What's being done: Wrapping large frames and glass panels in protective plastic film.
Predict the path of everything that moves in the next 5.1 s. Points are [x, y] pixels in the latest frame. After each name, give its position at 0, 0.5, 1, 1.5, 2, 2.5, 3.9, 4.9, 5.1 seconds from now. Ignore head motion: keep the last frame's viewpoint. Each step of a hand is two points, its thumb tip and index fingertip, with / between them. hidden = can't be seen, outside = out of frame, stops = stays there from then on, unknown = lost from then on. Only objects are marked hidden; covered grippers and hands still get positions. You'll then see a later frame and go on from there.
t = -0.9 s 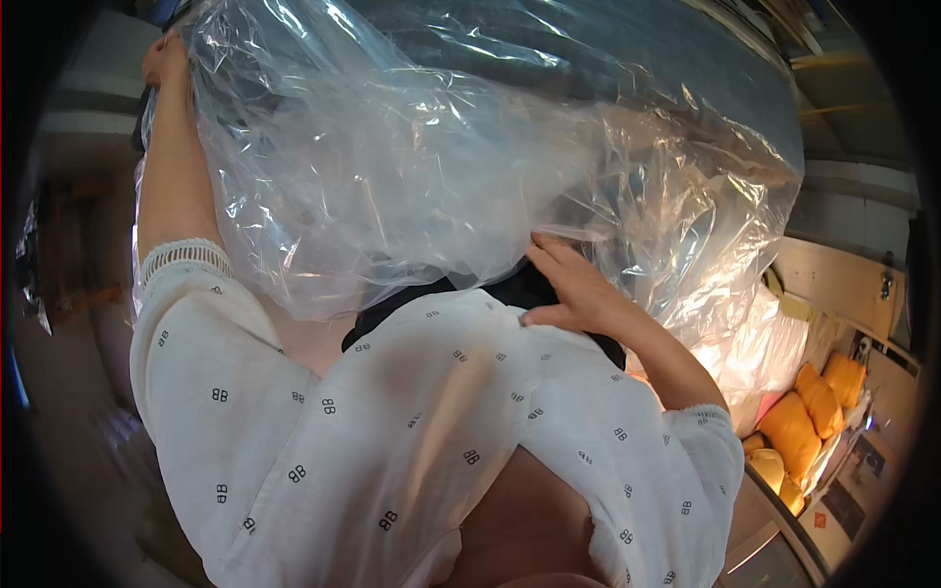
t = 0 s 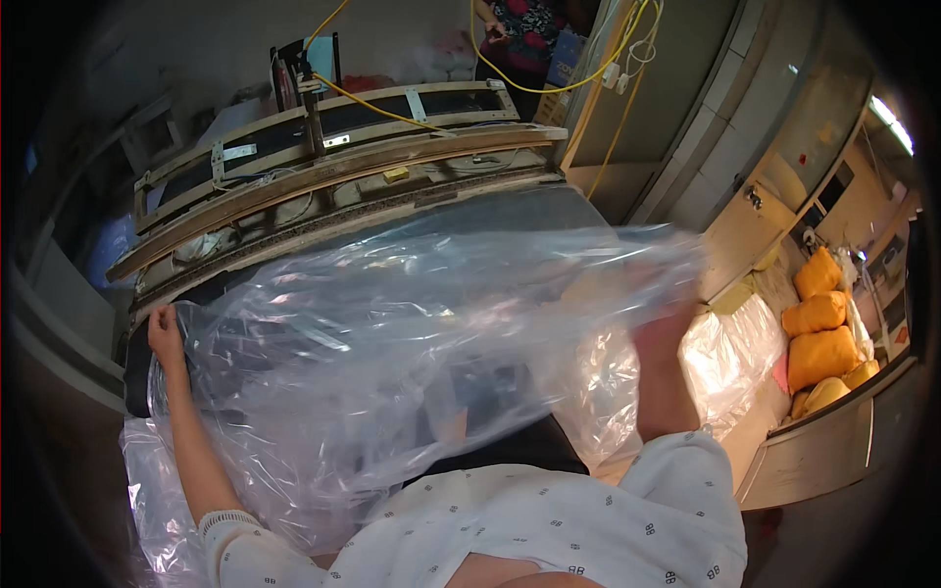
large clear plastic film sheet: [404, 345] [405, 367] [490, 361] [427, 362] [435, 345] [412, 364] [395, 331] [425, 341] [440, 342]
left hand: [170, 305]/[168, 309] [177, 298]/[179, 307] [214, 291]/[211, 295] [129, 363]/[127, 369] [134, 356]/[131, 361] [89, 438]/[88, 433] [126, 303]/[122, 309] [114, 305]/[109, 292] [367, 216]/[350, 201]
right hand: [663, 289]/[658, 262] [531, 365]/[533, 347] [859, 232]/[864, 225] [593, 256]/[602, 227] [548, 209]/[551, 212] [506, 206]/[512, 203] [536, 170]/[550, 169] [593, 210]/[582, 218] [583, 211]/[570, 217]

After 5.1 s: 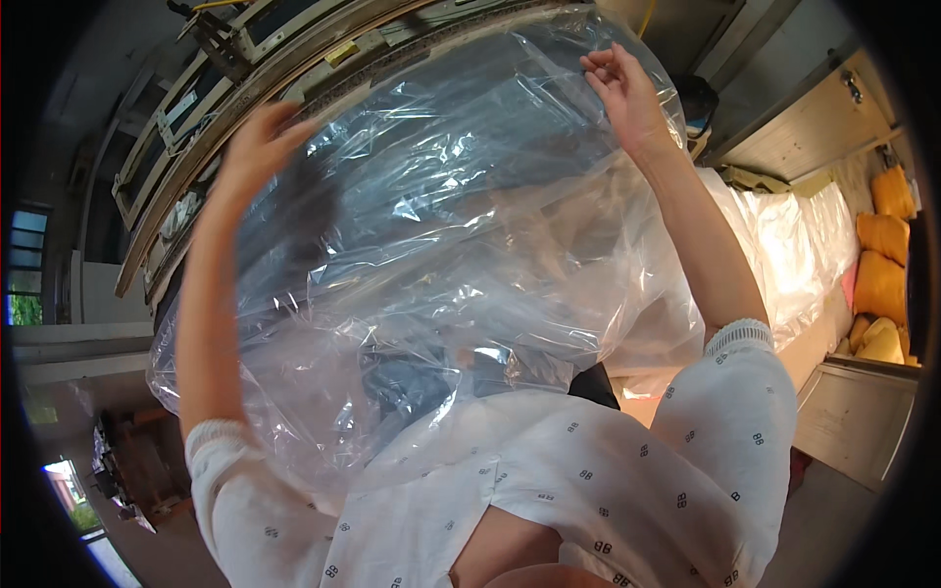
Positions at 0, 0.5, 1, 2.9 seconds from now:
large clear plastic film sheet: [434, 250] [482, 248] [367, 296] [428, 344]
left hand: [305, 124]/[289, 110] [309, 259]/[317, 270] [177, 329]/[182, 338] [206, 275]/[206, 274]
right hand: [620, 50]/[601, 57] [548, 102]/[552, 63] [516, 142]/[528, 104] unknown

